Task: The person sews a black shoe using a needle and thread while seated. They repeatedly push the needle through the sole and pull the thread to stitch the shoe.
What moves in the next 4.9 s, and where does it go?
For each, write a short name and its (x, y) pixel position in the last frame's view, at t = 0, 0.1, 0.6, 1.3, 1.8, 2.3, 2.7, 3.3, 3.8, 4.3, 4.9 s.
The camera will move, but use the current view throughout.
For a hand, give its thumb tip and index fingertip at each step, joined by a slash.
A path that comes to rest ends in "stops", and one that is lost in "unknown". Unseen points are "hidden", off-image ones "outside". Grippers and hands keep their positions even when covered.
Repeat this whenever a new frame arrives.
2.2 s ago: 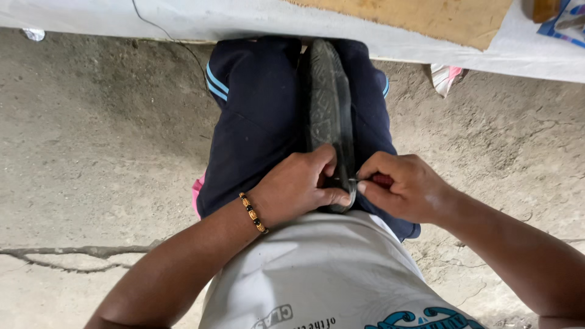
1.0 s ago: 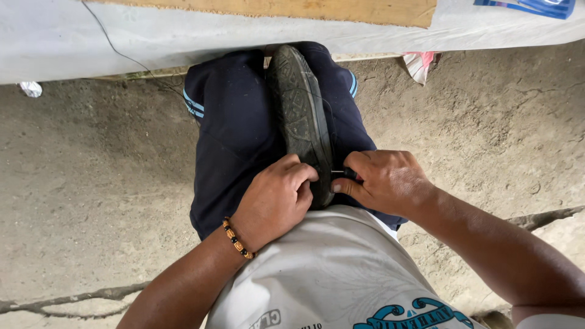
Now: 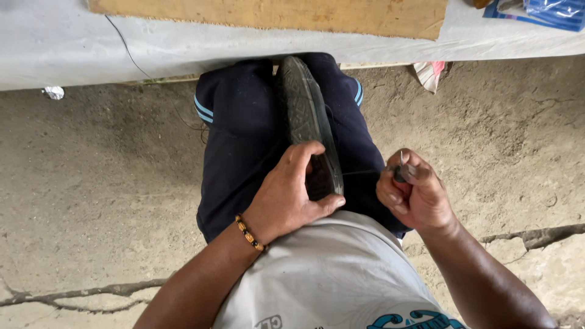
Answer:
black shoe: (309, 131) (310, 132) (307, 134) (311, 138) (311, 138) (311, 138) (307, 130) (314, 158) (314, 158) (309, 138) (307, 141)
red-handled sewing awl: (400, 172) (394, 168) (351, 178) (355, 172) (355, 174) (373, 179) (405, 202) (431, 200) (411, 146) (561, 40) (334, 165)
black thread: (360, 173) (359, 171) (251, 155) (151, 80) (339, 163) (348, 179) (366, 185) (380, 173) (334, 116) (410, 121) (331, 119)
left hand: (338, 201)/(323, 144) (338, 203)/(318, 144) (310, 186)/(308, 179) (243, 149)/(224, 145) (301, 176)/(305, 159) (314, 182)/(318, 170) (347, 176)/(341, 178) (368, 148)/(360, 152) (309, 91)/(305, 63) (309, 171)/(314, 165) (306, 208)/(280, 211)
right hand: (405, 169)/(390, 168) (394, 165)/(385, 165) (319, 195)/(344, 174) (349, 178)/(345, 162) (359, 175)/(351, 164) (378, 185)/(360, 187) (417, 211)/(385, 201) (404, 216)/(401, 207) (380, 153)/(367, 155) outside/(542, 14) (341, 167)/(318, 149)

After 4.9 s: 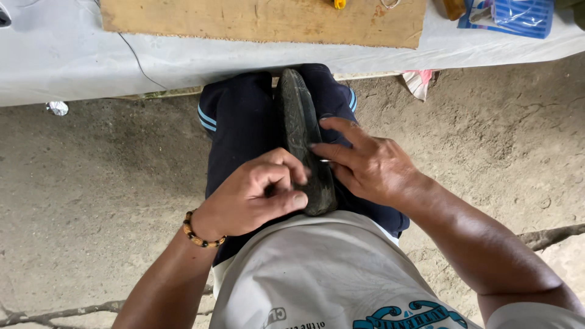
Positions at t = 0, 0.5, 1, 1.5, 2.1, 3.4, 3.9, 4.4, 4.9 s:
black shoe: (304, 139) (306, 139) (304, 137) (308, 140) (305, 134) (307, 145) (314, 148) stops
red-handled sewing awl: (331, 162) (368, 171) (337, 169) (395, 148) (338, 174) (369, 188) (376, 177) (399, 150) (395, 145)
black thread: (326, 118) (339, 159) (159, 79) (367, 118) (328, 122) (328, 122) (335, 151) (327, 132) (302, 107)
left hand: (305, 199)/(280, 204) (306, 188)/(307, 176) (287, 180)/(269, 179) (249, 151)/(231, 143) (307, 187)/(311, 142) (326, 199)/(316, 170) (328, 150)/(329, 149) (310, 126)/(312, 124) (279, 92)/(280, 92)
right hand: (338, 164)/(315, 147) (341, 181)/(346, 161) (314, 184)/(338, 174) (368, 143)/(371, 143) (315, 196)/(324, 140) (363, 196)/(351, 187) (370, 191)/(360, 184) (385, 154)/(383, 154) (380, 150)/(376, 155)

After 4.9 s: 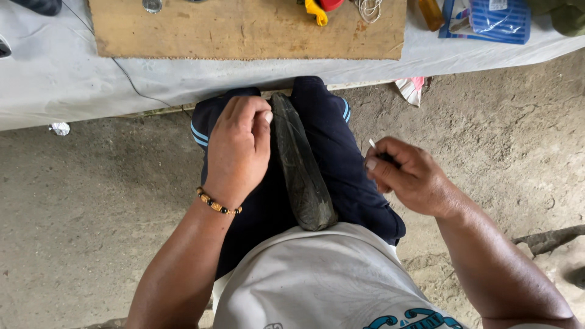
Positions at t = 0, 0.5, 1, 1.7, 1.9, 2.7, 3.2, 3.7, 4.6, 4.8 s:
red-handled sewing awl: (383, 156) (362, 184) (356, 200) (359, 202) (353, 202) (347, 197) (349, 197) (357, 195) (338, 198) (346, 194)
black thread: (291, 123) (312, 122) stops
left hand: (266, 111)/(267, 111) (282, 174)/(289, 166) (320, 214)/(304, 197) (325, 214)/(310, 196) (330, 216)/(312, 201) (327, 216)/(311, 200) (328, 213)/(314, 195) (329, 213)/(314, 197) (323, 212)/(308, 197) (304, 206)/(299, 203)
right hand: (368, 162)/(366, 166) (368, 189)/(349, 174) (358, 209)/(354, 194) (356, 202)/(357, 201) (350, 204)/(363, 202) (345, 206)/(340, 198) (338, 212)/(355, 193) (357, 198)/(352, 193) (335, 202)/(333, 194) (343, 204)/(345, 185)

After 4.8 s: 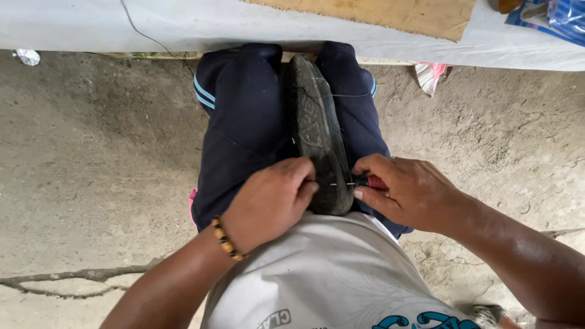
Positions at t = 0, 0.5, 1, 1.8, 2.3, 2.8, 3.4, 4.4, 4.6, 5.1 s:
black shoe: (319, 134) (316, 134) (317, 132) (318, 133) (316, 133) (320, 136) (318, 135) (319, 137) (321, 129) (330, 193)
red-handled sewing awl: (362, 182) (354, 183) (366, 182) (389, 171) (359, 179) (356, 170) (364, 178) (420, 189) (539, 215) (385, 165)
black thread: (340, 95) (338, 93) (340, 92) (355, 171) (334, 89) (338, 90) (339, 89) (381, 181) (451, 194) (383, 70)
left hand: (315, 189)/(310, 184) (321, 191)/(329, 183) (321, 184)/(330, 182) (339, 205)/(332, 146) (244, 149)/(234, 160) (273, 160)/(275, 134) (312, 188)/(318, 172) (311, 179)/(314, 169) (350, 193)/(347, 175) (411, 110)/(400, 114)
right hand: (358, 192)/(361, 171) (349, 193)/(356, 181) (343, 196)/(371, 179) (370, 182)/(368, 171) (327, 196)/(350, 181) (360, 173)/(353, 160) (363, 181)/(351, 166) (428, 185)/(401, 192) (538, 210)/(496, 204) (361, 177)/(354, 159)

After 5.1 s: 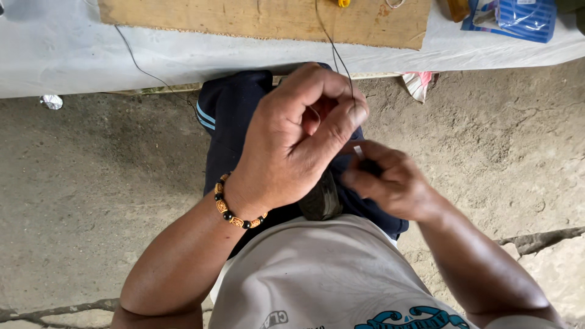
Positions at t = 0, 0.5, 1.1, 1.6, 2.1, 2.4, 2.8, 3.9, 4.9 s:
black shoe: (320, 195) (309, 144) (306, 148) (306, 149) (305, 148) (305, 148) (308, 148) (309, 148) (308, 142)
red-handled sewing awl: (367, 164) (522, 78) (351, 172) (360, 189) (359, 189) (357, 188) (371, 175) (366, 200) (359, 195)
black thread: (347, 80) (396, 120) (152, 78) (159, 80) (154, 82) (157, 82) (165, 85) stops
left hand: (360, 107)/(355, 112) (306, 176)/(309, 167) (310, 191)/(313, 183) (296, 204)/(287, 205) (309, 201)/(304, 196) (310, 201)/(297, 194) (309, 195)/(292, 188) (328, 208)/(317, 190) (335, 208)/(320, 190)
right hand: (346, 177)/(340, 162) (493, 65)/(487, 67) (341, 172)/(325, 154) (345, 191)/(338, 186) (349, 192)/(339, 189) (344, 191)/(336, 190) (359, 180)/(350, 166) (367, 206)/(363, 197) (354, 196)/(355, 193)

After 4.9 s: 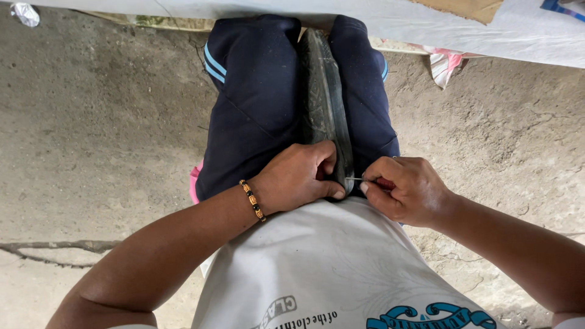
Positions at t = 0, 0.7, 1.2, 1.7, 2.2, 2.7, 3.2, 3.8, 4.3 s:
red-handled sewing awl: (373, 181) (371, 162) (364, 154) (365, 155) (370, 163) (413, 141) (364, 148) (363, 155) (378, 150)
black thread: (169, 15) (169, 15) (337, 146) (336, 137) (163, 9) (384, 148) outside outside (163, 6)
left hand: (345, 191)/(331, 169) (344, 179)/(333, 153) (321, 147)/(333, 143) (321, 157)/(331, 157) (356, 185)/(357, 120) (357, 178)/(360, 129) (342, 188)/(338, 188) (262, 119)/(242, 112) (289, 134)/(295, 113)
right hand: (367, 181)/(368, 178) (365, 169)/(364, 158) (362, 159)/(375, 162) (352, 169)/(373, 153) (350, 175)/(362, 159) (412, 138)/(403, 141) (331, 162)/(356, 152) (339, 168)/(354, 154) (372, 150)/(363, 136)

